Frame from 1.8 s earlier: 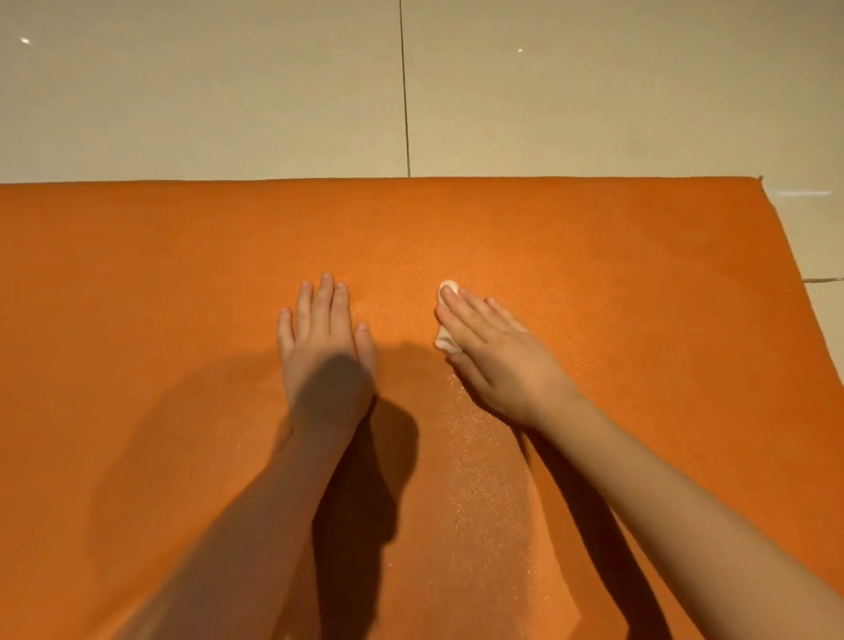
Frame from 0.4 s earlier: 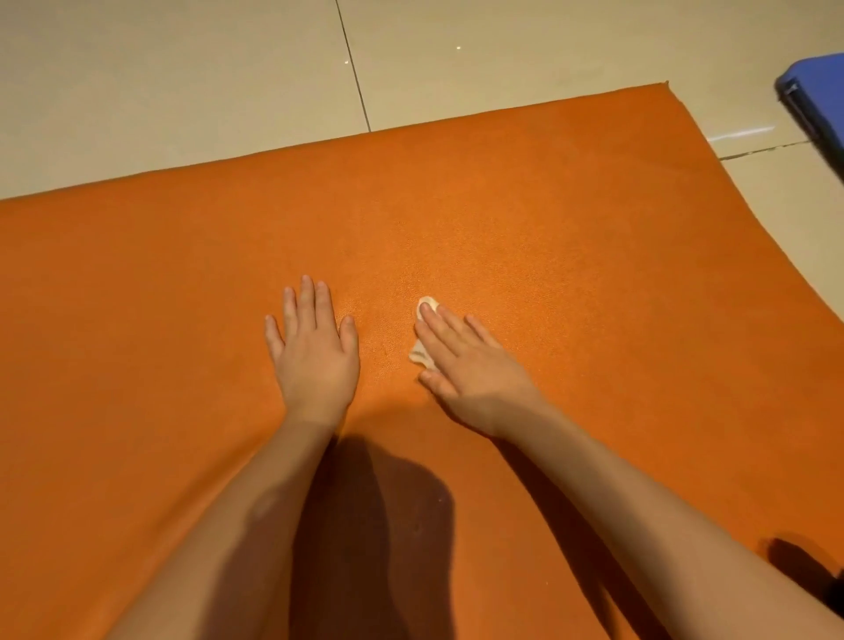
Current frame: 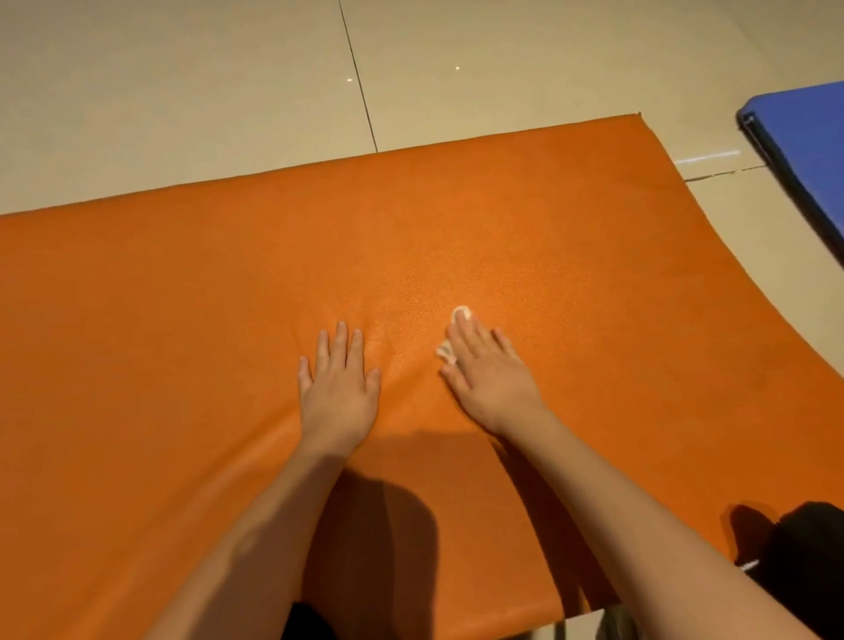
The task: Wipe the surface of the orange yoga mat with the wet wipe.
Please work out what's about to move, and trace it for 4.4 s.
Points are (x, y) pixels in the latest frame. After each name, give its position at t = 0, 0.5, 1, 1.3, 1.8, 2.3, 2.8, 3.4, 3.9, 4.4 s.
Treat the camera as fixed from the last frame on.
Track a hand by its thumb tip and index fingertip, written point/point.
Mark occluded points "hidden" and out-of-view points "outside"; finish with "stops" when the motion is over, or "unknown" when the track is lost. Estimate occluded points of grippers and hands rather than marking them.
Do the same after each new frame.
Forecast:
white wet wipe: (456, 335) (458, 379) (449, 397) (424, 424) (497, 432) (477, 516) (433, 554) (447, 537) (401, 478) (433, 394)
left hand: (370, 360)/(351, 322) (374, 398)/(359, 359) (373, 401)/(359, 361) (375, 415)/(362, 375) (378, 438)/(364, 399) (375, 493)/(363, 445) (365, 520)/(357, 469) (336, 507)/(311, 456) (322, 462)/(303, 417) (320, 455)/(302, 412)
right hand: (442, 358)/(455, 313) (433, 402)/(453, 356) (438, 421)/(448, 374) (417, 450)/(421, 402) (480, 455)/(491, 412) (449, 544)/(463, 486) (419, 581)/(430, 513) (413, 563)/(443, 498) (381, 505)/(403, 444) (409, 417)/(436, 373)

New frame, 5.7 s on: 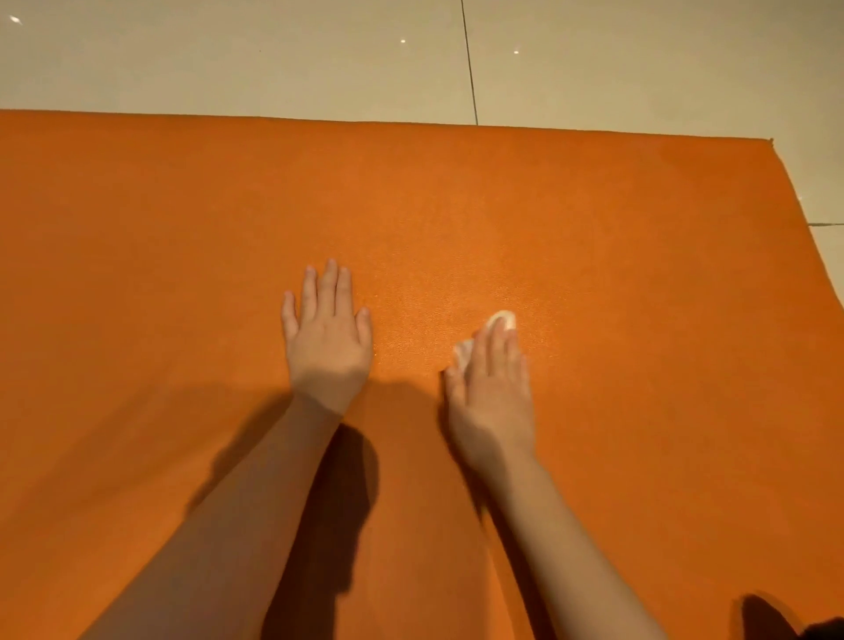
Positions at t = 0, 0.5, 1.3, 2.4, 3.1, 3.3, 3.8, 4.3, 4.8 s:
white wet wipe: (485, 340) (451, 294) (508, 241) (444, 189) (403, 160) (435, 134) (377, 158) (415, 192) (452, 223)
left hand: (359, 302)/(339, 268) (357, 307)/(338, 271) (349, 237)/(328, 203) (346, 235)/(330, 209) (345, 237)/(328, 210) (345, 237)/(327, 209) (346, 238)/(329, 211) stops
right hand: (451, 357)/(487, 316) (422, 321)/(455, 272) (482, 260)/(510, 224) (431, 214)/(445, 170) (389, 185)/(402, 140) (412, 145)/(434, 117) (368, 191)/(369, 147) (412, 220)/(411, 180) (429, 243)/(450, 207)

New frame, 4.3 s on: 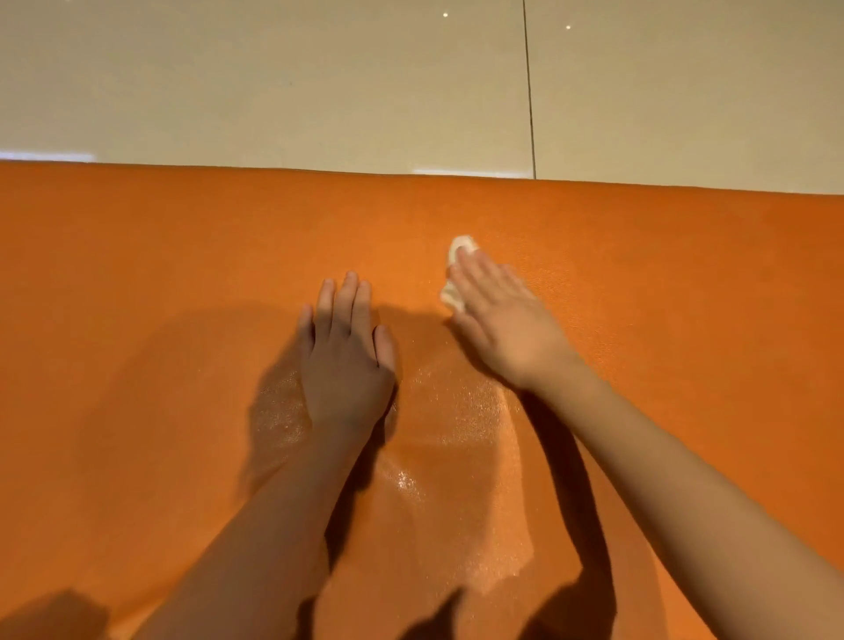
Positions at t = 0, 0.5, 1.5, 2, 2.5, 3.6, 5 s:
white wet wipe: (458, 272) (499, 311) (431, 430) (492, 456) (438, 562) outside outside
left hand: (375, 327)/(358, 283) (376, 332)/(358, 286) (361, 424)/(344, 369) (364, 450)/(347, 394) (368, 546)/(354, 476) outside/(343, 586) outside
right hand: (452, 308)/(454, 254) (470, 336)/(497, 289) (415, 472)/(431, 402) (460, 493)/(488, 432) (396, 608)/(436, 528) outside outside

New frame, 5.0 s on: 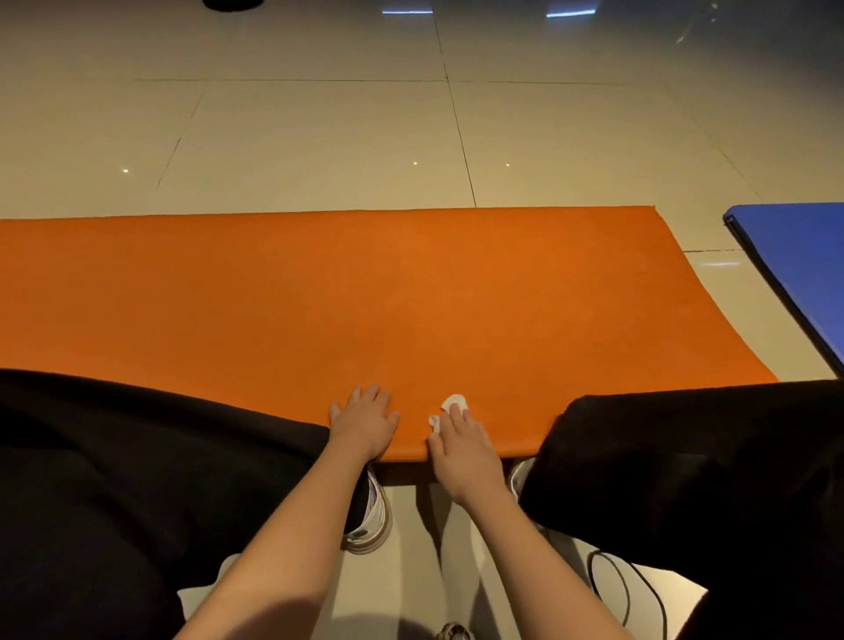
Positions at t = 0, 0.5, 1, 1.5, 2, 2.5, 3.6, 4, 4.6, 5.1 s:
white wet wipe: (448, 413) (461, 411) (440, 411) (403, 399) (410, 379) (437, 363) (421, 328) (431, 308) (408, 306) (423, 287)
left hand: (397, 406)/(387, 385) (394, 413)/(387, 393) (372, 411)/(361, 387) (362, 391)/(352, 369) (359, 393)/(347, 368) (360, 375)/(349, 354) (369, 348)/(361, 331) (369, 304)/(361, 290) (369, 299)/(361, 287) (370, 296)/(360, 282)
right hand: (436, 428)/(445, 403) (444, 424)/(455, 404) (418, 427)/(434, 405) (387, 418)/(398, 394) (398, 395)/(409, 372) (419, 379)/(436, 358) (407, 341)/(423, 321) (424, 319)/(432, 301) (410, 309)/(412, 309) (424, 294)/(428, 288)

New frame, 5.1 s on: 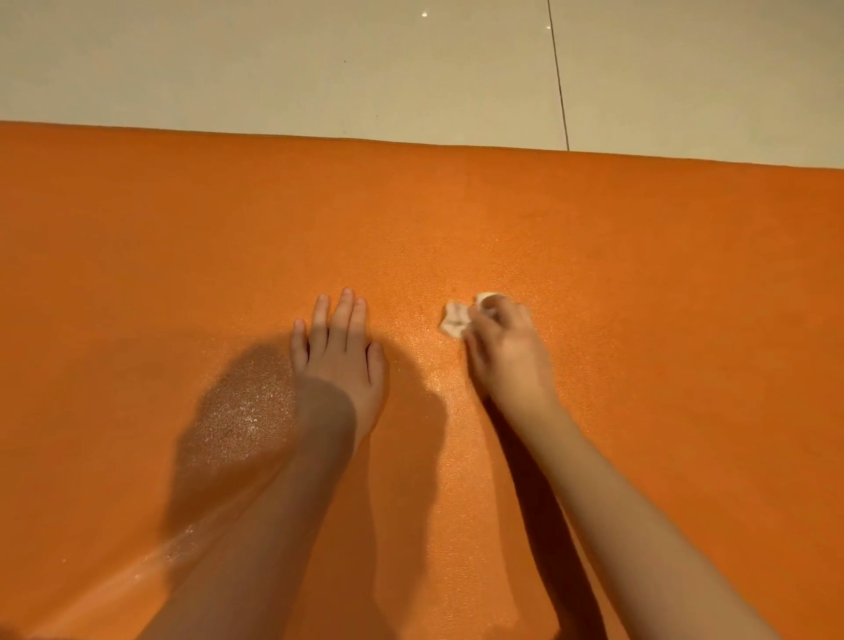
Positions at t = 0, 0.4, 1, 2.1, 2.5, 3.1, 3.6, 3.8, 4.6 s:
white wet wipe: (468, 315) (488, 289) (453, 270) (469, 203) (471, 169) (406, 173) (429, 166) (403, 210) (457, 228)
left hand: (372, 339)/(354, 297) (358, 276)/(336, 243) stops
right hand: (471, 331)/(477, 317) (495, 296)/(494, 291) (456, 285)/(457, 284) (475, 203)/(472, 199) (481, 164)/(479, 168) (410, 167)/(417, 178) (435, 169)/(439, 177) (421, 221)/(420, 221) (461, 237)/(466, 239)

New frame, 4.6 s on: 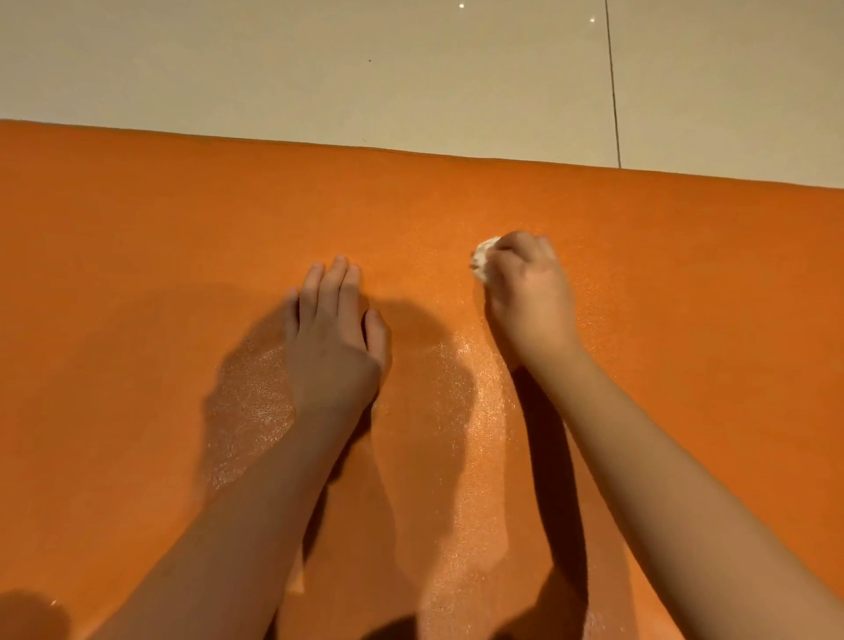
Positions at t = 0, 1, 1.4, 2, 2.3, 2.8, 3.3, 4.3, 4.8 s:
white wet wipe: (485, 259) (483, 346) (514, 363) (472, 451) (496, 470) (455, 554) (509, 599) outside outside
left hand: (365, 308)/(347, 268) (389, 383)/(374, 331) (391, 384)/(375, 332) (390, 389)/(375, 339) (400, 472)/(385, 401) (396, 464)/(387, 406) (377, 586)/(376, 511) outside/(354, 622) outside
right hand: (489, 270)/(495, 271) (498, 359)/(498, 363) (521, 371)/(522, 375) (481, 464)/(481, 468) (501, 487)/(496, 484) (470, 572)/(469, 576) (534, 614)/(532, 614) outside outside

